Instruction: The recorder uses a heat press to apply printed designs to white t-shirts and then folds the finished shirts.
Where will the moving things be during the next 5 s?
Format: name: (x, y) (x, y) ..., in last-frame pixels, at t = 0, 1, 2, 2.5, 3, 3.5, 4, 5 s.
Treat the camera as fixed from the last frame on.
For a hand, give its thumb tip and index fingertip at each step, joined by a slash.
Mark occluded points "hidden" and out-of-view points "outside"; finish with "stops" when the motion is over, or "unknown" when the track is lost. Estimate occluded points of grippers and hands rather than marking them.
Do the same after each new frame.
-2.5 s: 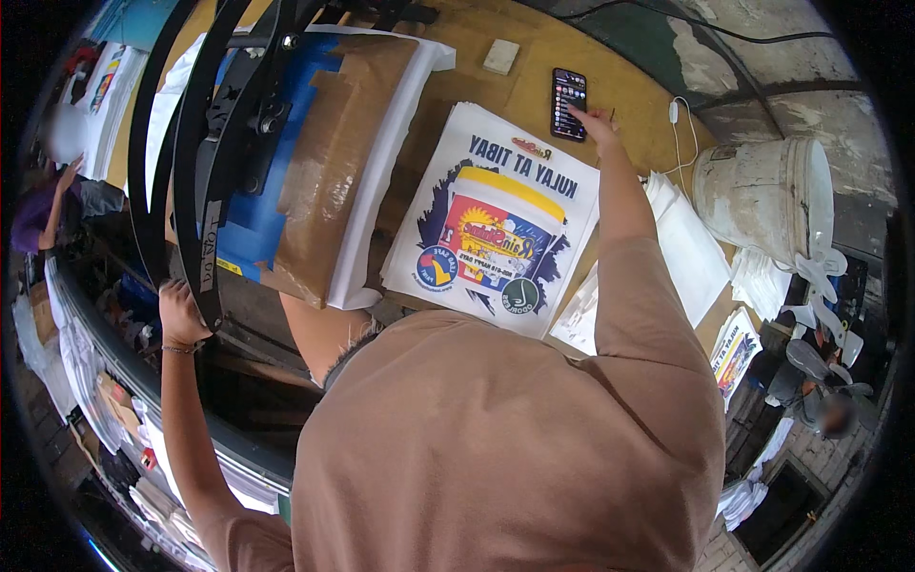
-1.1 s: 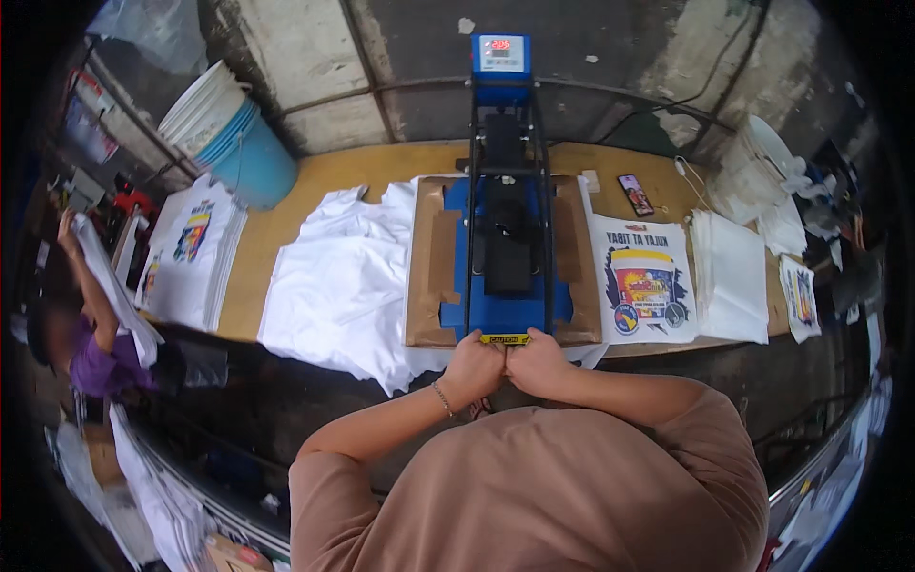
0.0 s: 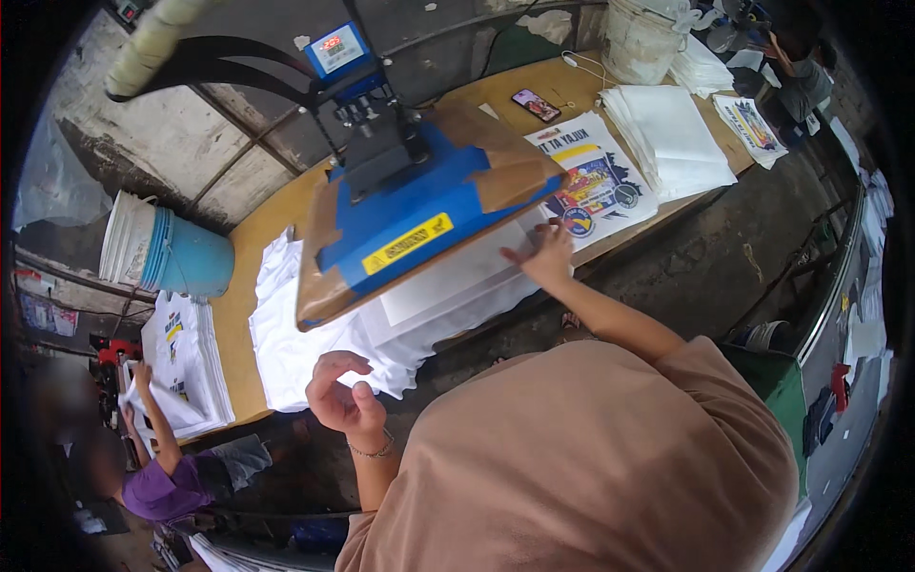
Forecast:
white shirt with printed design: (429, 332) (429, 332) (449, 279) outside outside outside hidden outside
printed transfer sheet: (450, 279) (672, 137) (664, 145) stops
left hand: (362, 386)/(337, 367) (611, 278)/(596, 273) (381, 339)/(387, 339) outside unknown
right hand: (512, 252)/(540, 232) (702, 152)/(707, 153) (560, 247)/(546, 254) (377, 277)/(342, 252) outside unknown

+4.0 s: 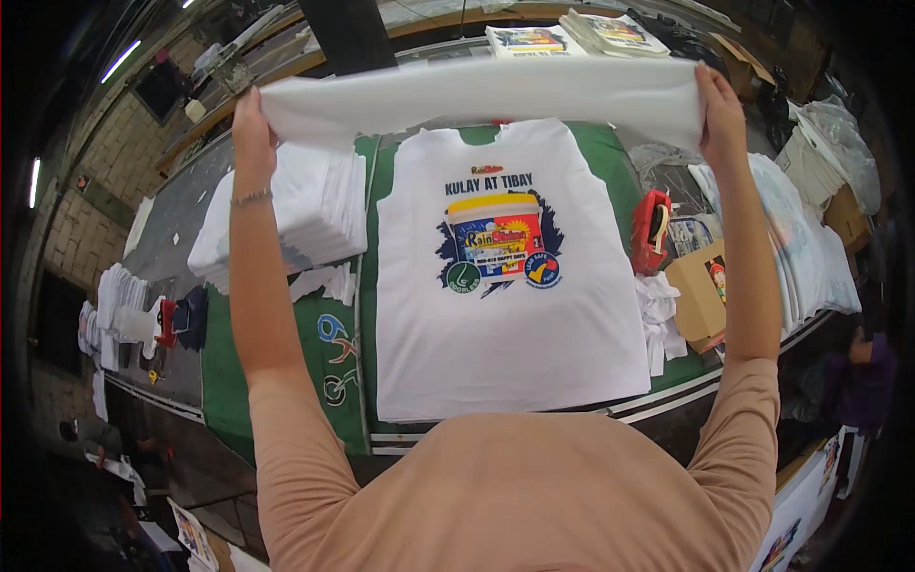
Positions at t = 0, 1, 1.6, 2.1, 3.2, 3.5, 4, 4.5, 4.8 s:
white shirt with printed design: (486, 93) (515, 303) (520, 294) (520, 294) (520, 294) (520, 294) hidden hidden hidden
left hand: (250, 90)/(263, 88) (381, 400)/(376, 381) (432, 348)/(430, 333) (659, 476)/(661, 468) outside outside outside outside outside
right hand: (702, 65)/(693, 70) (645, 367)/(645, 354) (614, 461)/(622, 456) outside outside outside outside outside outside

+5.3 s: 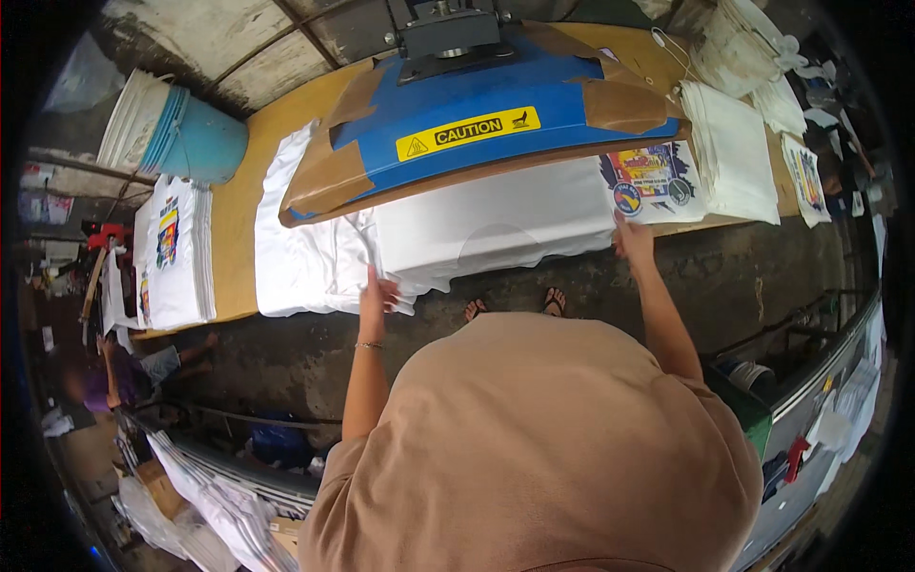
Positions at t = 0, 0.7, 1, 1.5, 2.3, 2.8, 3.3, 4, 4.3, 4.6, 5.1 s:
plain white shirt: (493, 217) (492, 217) (485, 208) (486, 192) (494, 230) (486, 227) (484, 206) (450, 203) stops
printed transfer sheet: (650, 179) (650, 179) (650, 179) (650, 179) (650, 179) (650, 179) (650, 179) (691, 145) (682, 155) (674, 160) (737, 166)
left hand: (374, 266)/(394, 285) (379, 276)/(391, 273) (332, 217)/(347, 207) (329, 107)/(344, 102) (362, 208)/(385, 206) (378, 251)/(385, 253) (456, 350)/(457, 354) (544, 316)/(541, 318) (559, 296)/(556, 297) (562, 300)/(561, 301) (642, 190)/(664, 190)
right hand: (617, 213)/(620, 231) (622, 222)/(612, 224) (623, 142)/(613, 137) (574, 48)/(568, 44) (603, 165)/(591, 164) (606, 206)/(607, 206) (525, 81)/(516, 69) (594, 191)/(606, 181) (591, 195)/(602, 186) (602, 189)/(606, 187) (757, 148)/(745, 138)

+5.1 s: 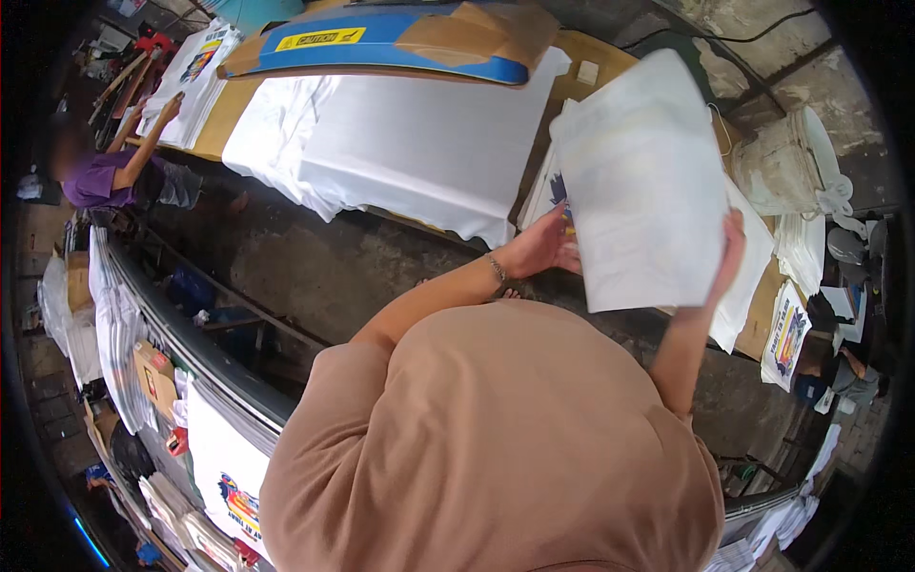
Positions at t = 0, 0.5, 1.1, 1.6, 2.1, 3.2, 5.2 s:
blue heat press with black handle: (379, 40) (379, 40) (379, 40) (379, 40) (379, 40) (379, 40) (377, 81)
plain white shirt: (422, 150) (422, 150) (422, 150) (422, 150) (422, 150) (436, 191) (314, 171)
printed transfer sheet: (643, 186) (498, 172) (415, 139) (421, 128) (428, 127) (440, 130) hidden
left hand: (564, 203)/(596, 221) (412, 126)/(430, 117) (353, 129)/(354, 131) (353, 142)/(344, 139) (354, 141)/(343, 140) (312, 118)/(319, 106) (309, 159)/(307, 147)
right hand: (723, 224)/(714, 208) (572, 240)/(567, 235) (515, 202)/(521, 210) (521, 156)/(538, 163) (522, 153)/(542, 161) (579, 203)/(588, 172) (358, 166)/(371, 151)

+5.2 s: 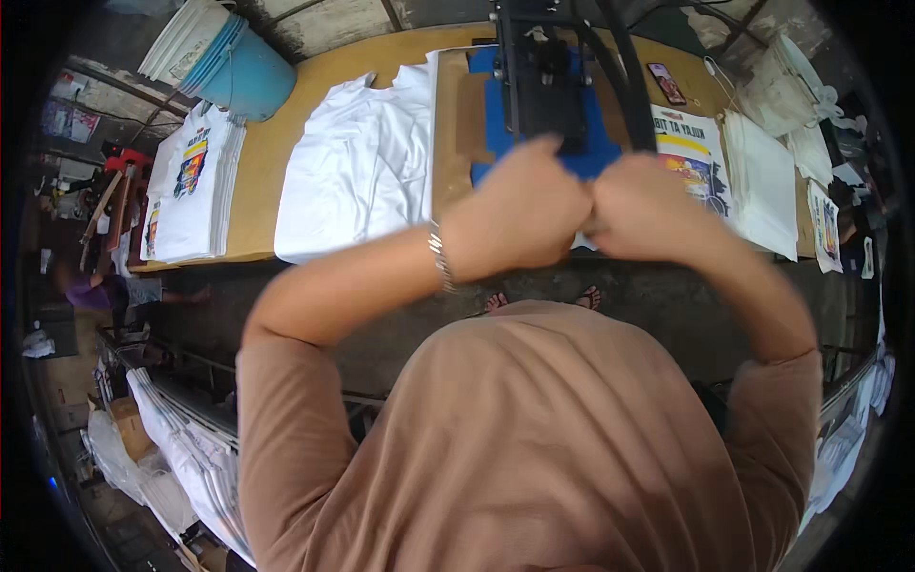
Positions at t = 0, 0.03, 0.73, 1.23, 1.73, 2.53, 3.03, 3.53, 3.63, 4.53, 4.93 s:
plain white shirt: (357, 164) (357, 164) (357, 164) (346, 178) (312, 171) (298, 191) (311, 205) (269, 225) (257, 223) (192, 151) (157, 224)
left hand: (561, 211)/(554, 197) (556, 232)/(549, 222) (547, 234)/(546, 220) (345, 204)/(336, 210) (339, 212)/(334, 218) (263, 233)/(272, 231) (290, 239)/(310, 241) (234, 218)/(244, 213) (225, 201)/(234, 195) (136, 162)/(130, 148) (132, 221)/(138, 211)
right hand: (619, 208)/(626, 191) (602, 228)/(610, 215) (569, 242)/(568, 226) (554, 227)/(554, 205) (404, 203)/(409, 192) (401, 210)/(422, 195) (424, 178)/(438, 169) (431, 186)/(439, 176) (416, 158)/(429, 144) (450, 21)/(466, 6) (565, 161)/(603, 117)

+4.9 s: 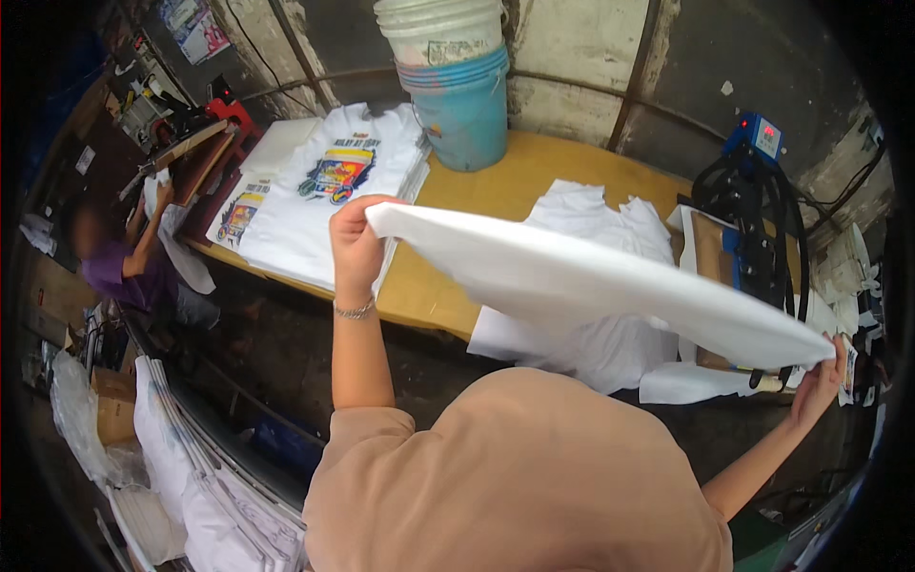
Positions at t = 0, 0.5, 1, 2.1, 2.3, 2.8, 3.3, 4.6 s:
plain white shirt: (593, 286) (608, 348) (566, 321) (594, 310) stops
left hand: (383, 210)/(396, 202) (355, 238)/(371, 229) (450, 220)/(455, 226) unknown
right hand: (828, 358)/(835, 340) (829, 398)/(842, 383) (699, 281)/(691, 271) (740, 534)/(745, 536) (740, 548)/(743, 556) stops

